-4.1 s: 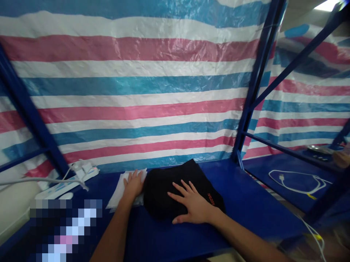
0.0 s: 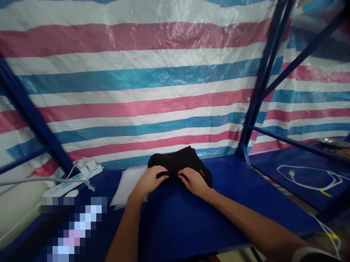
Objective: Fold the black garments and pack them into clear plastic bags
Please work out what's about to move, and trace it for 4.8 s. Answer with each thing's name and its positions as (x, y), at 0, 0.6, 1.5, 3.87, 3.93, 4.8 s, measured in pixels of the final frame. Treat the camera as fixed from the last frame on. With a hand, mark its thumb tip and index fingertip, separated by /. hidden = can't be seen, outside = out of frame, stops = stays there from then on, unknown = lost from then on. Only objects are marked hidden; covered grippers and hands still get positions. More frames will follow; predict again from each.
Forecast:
black garment: (175, 170) (179, 169) (179, 171) (199, 226) (199, 223) (193, 218)
left hand: (168, 176)/(170, 173) (173, 177)/(178, 172) (174, 177)/(178, 177) unknown
right hand: (180, 177)/(177, 175) (181, 181)/(175, 178) (179, 188)/(172, 180) (233, 221)/(231, 223) (228, 209)/(226, 212) (190, 229)/(184, 215)

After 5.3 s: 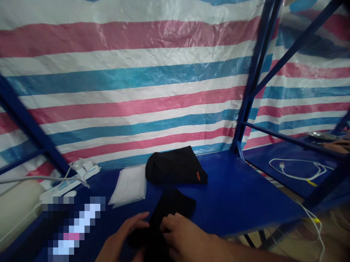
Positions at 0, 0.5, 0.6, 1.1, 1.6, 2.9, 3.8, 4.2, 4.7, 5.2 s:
black garment: (167, 217) (176, 213) (178, 212) (175, 217) (180, 174) (179, 174) (179, 173) (179, 171) stops
right hand: (164, 253)/(153, 246) (197, 197)/(195, 201) (193, 197)/(193, 192) (190, 211)/(194, 208) (188, 177)/(185, 174) (180, 170)/(180, 165) (181, 176)/(179, 168) (181, 174)/(177, 164) (182, 177)/(178, 168) (181, 177)/(176, 165)

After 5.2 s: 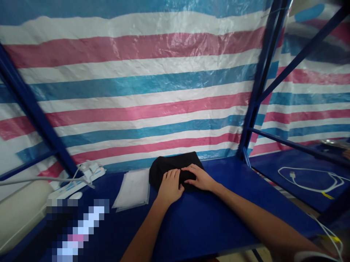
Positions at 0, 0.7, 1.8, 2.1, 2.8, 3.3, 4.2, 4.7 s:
clear plastic bag: (133, 189) (133, 189) (133, 189) (131, 189) (133, 186) (156, 164) (166, 169) (171, 164)
left hand: (180, 184)/(181, 171) (179, 184)/(180, 173) (146, 181)/(143, 178) (150, 182)/(145, 179) (147, 180)/(145, 178) (159, 170)/(162, 167) (176, 176)/(181, 174) (163, 171)/(166, 169)
right hand: (186, 183)/(181, 170) (185, 189)/(183, 170) (188, 181)/(188, 170) (188, 182)/(188, 169) (188, 182)/(188, 170) (186, 187)/(182, 170) (183, 192)/(179, 175) (189, 180)/(187, 168)

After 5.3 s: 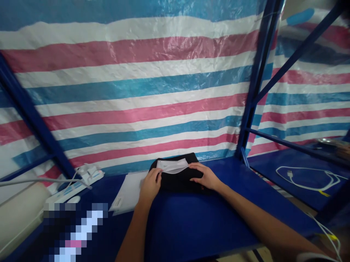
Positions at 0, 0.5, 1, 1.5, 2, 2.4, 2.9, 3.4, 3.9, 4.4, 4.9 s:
black garment: (191, 175) (189, 175) (186, 175) (185, 179) (182, 177) (183, 178) (181, 178) (182, 175) (179, 175) (180, 175) (180, 172)
clear plastic bag: (172, 166) (166, 165) (172, 167) (171, 174) (165, 173) (170, 175) (176, 177) (179, 174) (178, 173) (180, 173) (180, 171)
left hand: (160, 174)/(164, 171) (161, 175)/(165, 170) (179, 183)/(183, 169) (179, 187)/(181, 170) (171, 183)/(176, 171) (182, 186)/(183, 173) (185, 188)/(192, 182) (176, 181)/(181, 174) (176, 178)/(180, 177) (178, 178)/(180, 180) (169, 172)/(171, 174)
right hand: (191, 180)/(188, 168) (191, 180)/(188, 167) (189, 178)/(186, 166) (187, 185)/(182, 175) (189, 184)/(180, 173) (190, 181)/(184, 175) (188, 177)/(183, 174) (189, 174)/(186, 169) (187, 181)/(183, 174) (187, 177)/(183, 177) (193, 168)/(190, 167)

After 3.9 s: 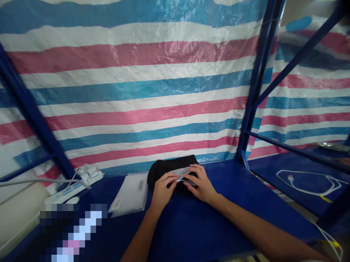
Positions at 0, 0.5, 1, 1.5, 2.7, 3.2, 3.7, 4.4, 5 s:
stack of black garments: (173, 164) (173, 164) (173, 164) (173, 164) (173, 164) (173, 164) (173, 164) (173, 164) (176, 175)
black garment: (179, 177) (181, 177) (180, 174) (179, 176) (157, 169) (128, 175) (95, 182) stops
clear plastic bag: (178, 175) (180, 175) (180, 173) (180, 175) (157, 167) (128, 174) (94, 182) stops
left hand: (176, 180)/(180, 179) (178, 180)/(180, 182) (169, 174)/(171, 176) (170, 176)/(170, 173) (144, 167)/(142, 168) unknown
right hand: (187, 183)/(183, 176) (187, 179)/(183, 179) (193, 170)/(190, 170) (197, 173)/(193, 171) (194, 177)/(191, 172) (192, 179)/(188, 174) (189, 186)/(187, 181) (191, 190)/(187, 187) (195, 176)/(189, 175)

